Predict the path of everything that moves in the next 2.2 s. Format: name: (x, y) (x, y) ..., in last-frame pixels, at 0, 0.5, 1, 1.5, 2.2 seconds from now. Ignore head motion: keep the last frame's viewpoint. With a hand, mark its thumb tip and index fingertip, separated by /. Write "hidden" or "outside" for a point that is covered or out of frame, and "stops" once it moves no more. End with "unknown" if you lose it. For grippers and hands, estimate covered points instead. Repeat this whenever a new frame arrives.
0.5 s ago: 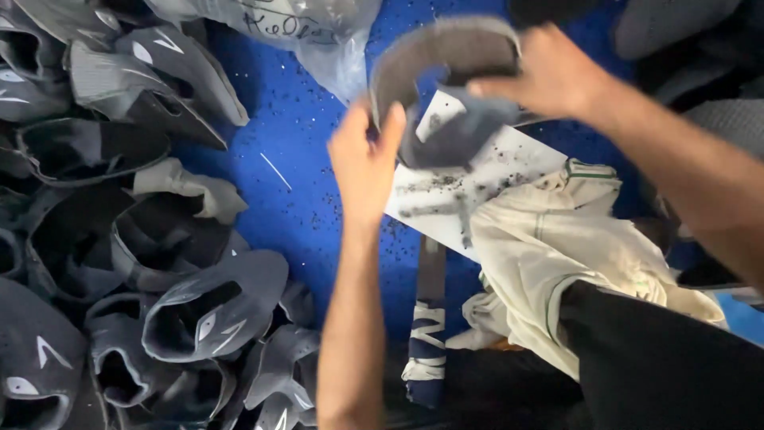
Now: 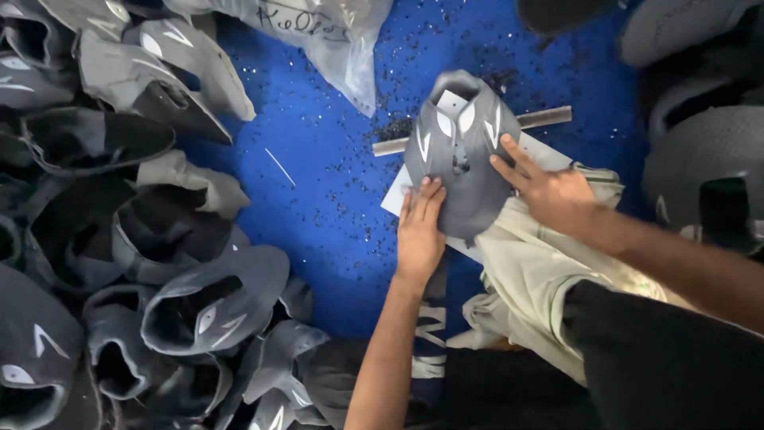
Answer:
flat metal bar with cloth-wrapped handle: (431, 320) (431, 320) (432, 325) (395, 395) (382, 362)
small metal hole punch: hidden hidden (474, 143) (468, 172) (470, 131)
left hand: (432, 223)/(443, 194) (461, 248)/(469, 214) (448, 345)/(415, 309) (456, 369)/(413, 332) (455, 340)/(408, 318)
right hand: (529, 193)/(492, 160) (518, 170)/(511, 154) (464, 142)/(463, 141) (465, 181)/(451, 172) (461, 142)/(460, 145)

